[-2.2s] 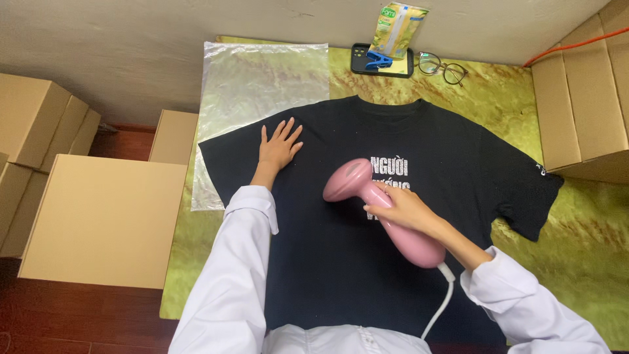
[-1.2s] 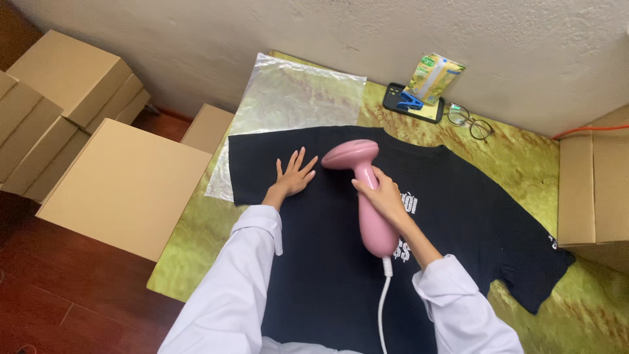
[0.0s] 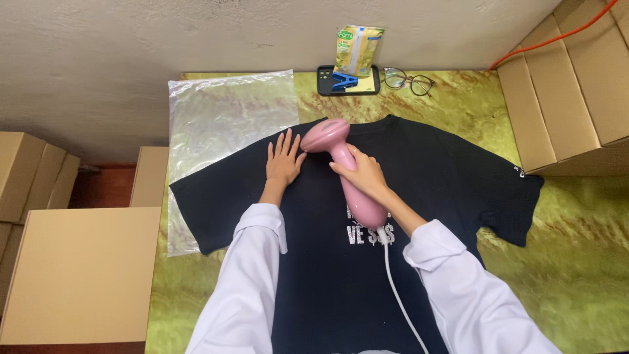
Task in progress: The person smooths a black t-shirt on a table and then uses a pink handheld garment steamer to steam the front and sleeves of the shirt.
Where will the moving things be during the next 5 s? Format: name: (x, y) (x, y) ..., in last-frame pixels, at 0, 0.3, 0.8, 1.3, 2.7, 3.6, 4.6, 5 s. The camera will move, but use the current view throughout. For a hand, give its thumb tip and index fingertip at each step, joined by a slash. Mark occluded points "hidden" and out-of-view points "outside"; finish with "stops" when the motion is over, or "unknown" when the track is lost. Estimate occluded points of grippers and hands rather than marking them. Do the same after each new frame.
left hand: (304, 154)/(299, 137) (304, 153)/(299, 137) (333, 191)/(335, 176) (335, 191)/(335, 175) (271, 236)/(275, 219) (256, 256)/(261, 241) (256, 282)/(247, 265) (257, 295)/(240, 279)
right hand: (331, 163)/(342, 143) (357, 197)/(366, 175) (366, 240)/(371, 212) (390, 292)/(392, 258) (322, 317)/(319, 276) (311, 337)/(306, 295) outside/(305, 334) outside

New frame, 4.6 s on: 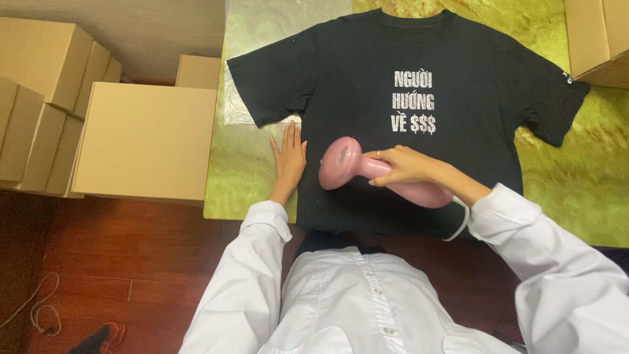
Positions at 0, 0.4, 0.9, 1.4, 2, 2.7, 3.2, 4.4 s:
left hand: (306, 141)/(298, 127) (307, 151)/(292, 137) (303, 178)/(294, 165) (311, 182)/(299, 173) (311, 192)/(300, 195) (305, 191)/(299, 193) (384, 141)/(389, 127) (422, 145)/(422, 127)
right hand: (370, 186)/(360, 158) (416, 207)/(401, 182) (368, 208)/(356, 178) (393, 224)/(380, 191) (433, 240)/(417, 207) (489, 247)/(471, 213) (454, 179)/(454, 154) (516, 210)/(507, 183)

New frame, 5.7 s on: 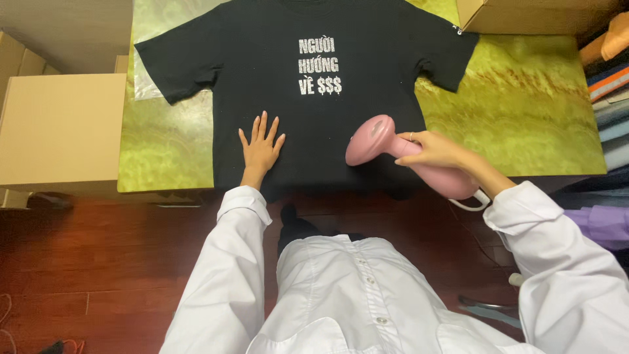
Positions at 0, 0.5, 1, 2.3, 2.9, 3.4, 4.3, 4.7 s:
left hand: (284, 135)/(278, 119) (285, 135)/(278, 120) (292, 136)/(279, 120) (272, 141)/(269, 127) (251, 147)/(246, 132) (209, 145)/(212, 129) (216, 142)/(218, 127) (247, 128)/(241, 112)
right hand: (397, 166)/(392, 141) (422, 176)/(413, 154) (416, 187)/(408, 164) (348, 180)/(337, 156) (349, 178)/(339, 155) (241, 145)/(242, 122) (289, 158)/(292, 134) (296, 151)/(303, 129)

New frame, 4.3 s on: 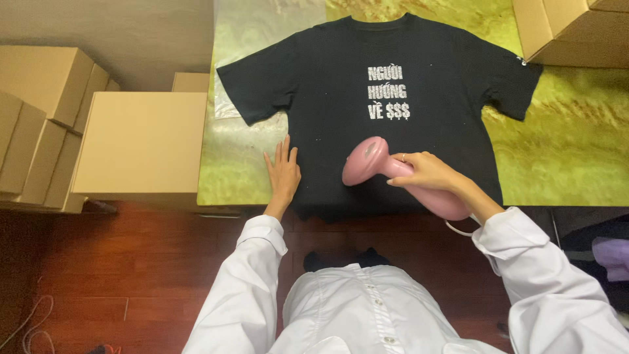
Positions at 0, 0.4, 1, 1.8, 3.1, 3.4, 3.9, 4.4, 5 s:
left hand: (294, 163)/(296, 149) (324, 151)/(317, 135) (395, 140)/(393, 123) (415, 97)/(417, 85) (437, 69)/(435, 54) (445, 94)/(446, 79) (444, 103)/(444, 88) (453, 123)/(444, 104) (458, 149)/(460, 134)
right hand: (389, 184)/(386, 161) (388, 177)/(389, 155) (474, 159)/(482, 142) (469, 92)/(476, 84) (505, 111)/(504, 103) (489, 123)/(494, 113) (517, 155)/(518, 142) (514, 181)/(515, 165) (516, 190)/(517, 170)

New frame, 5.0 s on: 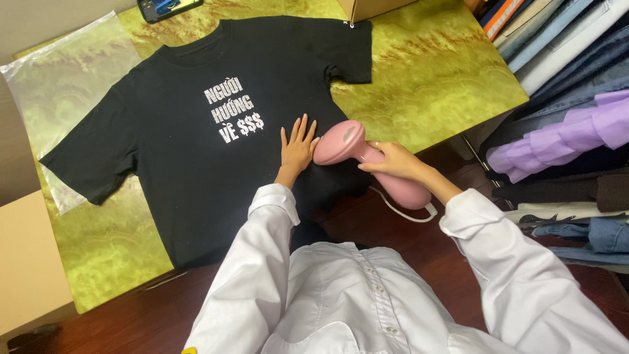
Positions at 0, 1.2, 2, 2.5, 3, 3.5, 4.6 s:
left hand: (318, 139)/(316, 122) (297, 152)/(293, 136) (294, 161)/(291, 144) (269, 165)/(265, 147) (270, 168)/(261, 151) (252, 184)/(250, 167) (263, 167)/(258, 150)
right hand: (360, 170)/(360, 146) (367, 199)/(367, 175) (372, 208)/(375, 182) (309, 196)/(315, 172) (352, 236)/(357, 211) (286, 226)/(293, 199) (339, 205)/(342, 181)

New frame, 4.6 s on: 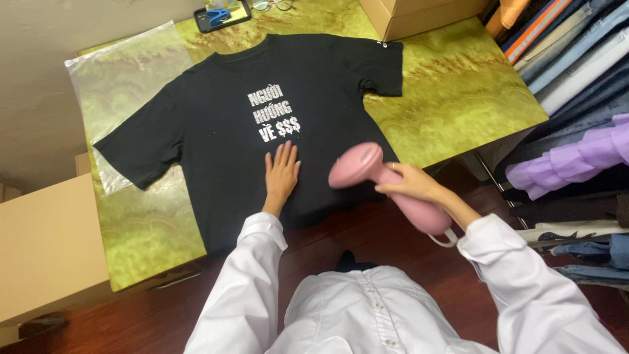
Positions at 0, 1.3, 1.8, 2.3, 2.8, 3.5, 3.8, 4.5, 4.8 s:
left hand: (299, 162)/(295, 147) (391, 92)/(394, 79) (407, 98)/(411, 85) (376, 70)/(375, 70) (376, 63)/(366, 52) (353, 49)/(348, 40) (355, 52)/(352, 40) (399, 65)/(375, 48) (364, 49)/(363, 35)
right hand: (378, 193)/(379, 173) (455, 77)/(461, 67) (436, 47)/(437, 48) (427, 47)/(427, 46) (458, 61)/(462, 61) (407, 48)/(412, 46) (439, 49)/(446, 51) (452, 37)/(456, 39) (436, 38)/(439, 39)

